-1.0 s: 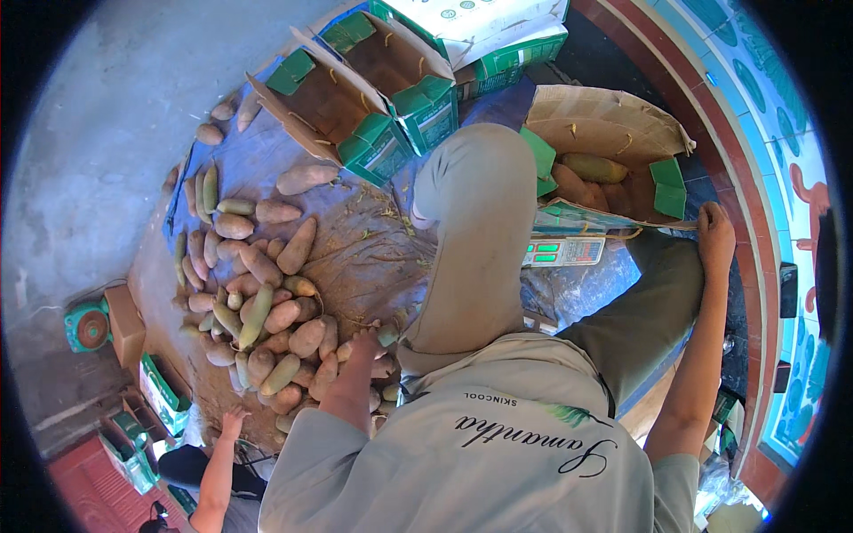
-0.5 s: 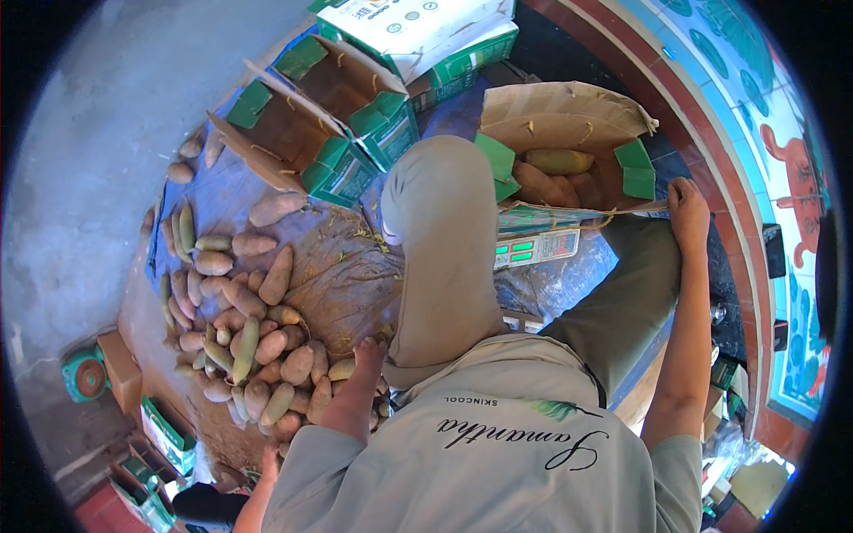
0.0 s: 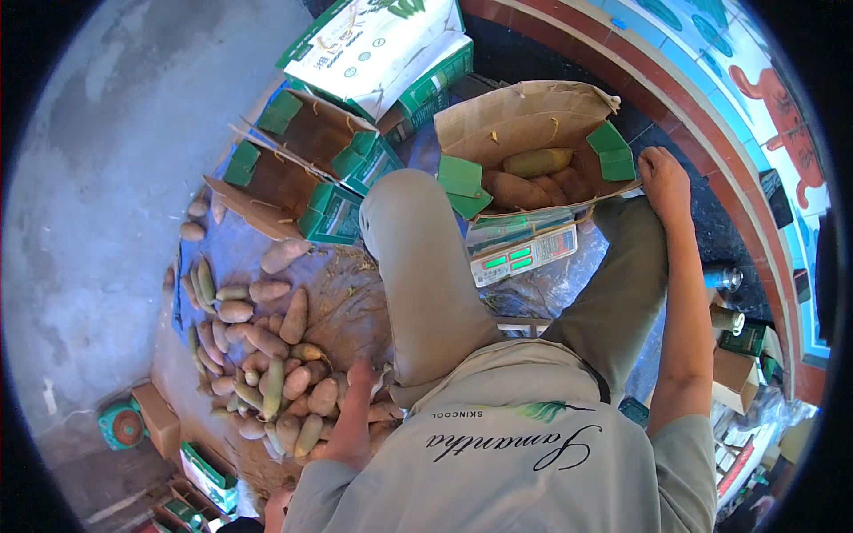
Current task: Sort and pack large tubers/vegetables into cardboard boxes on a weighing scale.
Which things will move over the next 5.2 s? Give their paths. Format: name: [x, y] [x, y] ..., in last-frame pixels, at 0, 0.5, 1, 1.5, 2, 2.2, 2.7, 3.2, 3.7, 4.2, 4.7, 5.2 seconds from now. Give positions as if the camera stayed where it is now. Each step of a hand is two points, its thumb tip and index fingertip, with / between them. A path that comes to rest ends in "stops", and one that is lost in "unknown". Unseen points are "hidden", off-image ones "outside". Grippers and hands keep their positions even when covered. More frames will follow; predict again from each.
long green tuber: [350, 313] [297, 239] [496, 142] [538, 172] [538, 172] [538, 172] [538, 172] hidden hidden hidden hidden hidden
open green cardboard box of tubers: [530, 160] [530, 160] [530, 160] [530, 160] [530, 160] [530, 160] [529, 158] [518, 154] [536, 162] [650, 202] [692, 320] [710, 318]
left hand: [383, 374]/[372, 363] [307, 263]/[275, 246] [489, 131]/[469, 101] [427, 150]/[422, 129] [416, 144]/[414, 133] [419, 142]/[417, 132] [464, 155]/[460, 145] [479, 217]/[477, 192] [468, 208]/[459, 197] [591, 179]/[588, 174] [644, 263]/[647, 261] [524, 144]/[533, 123]
right hand: [647, 160]/[649, 161] [641, 162]/[643, 162] [642, 165]/[644, 166] [643, 164]/[645, 163] [652, 149]/[654, 150] [649, 140]/[650, 139] [615, 122]/[618, 118] [538, 96]/[534, 94] [554, 131]/[551, 127] [676, 200]/[674, 197] [714, 334]/[711, 333] [688, 239]/[693, 232]

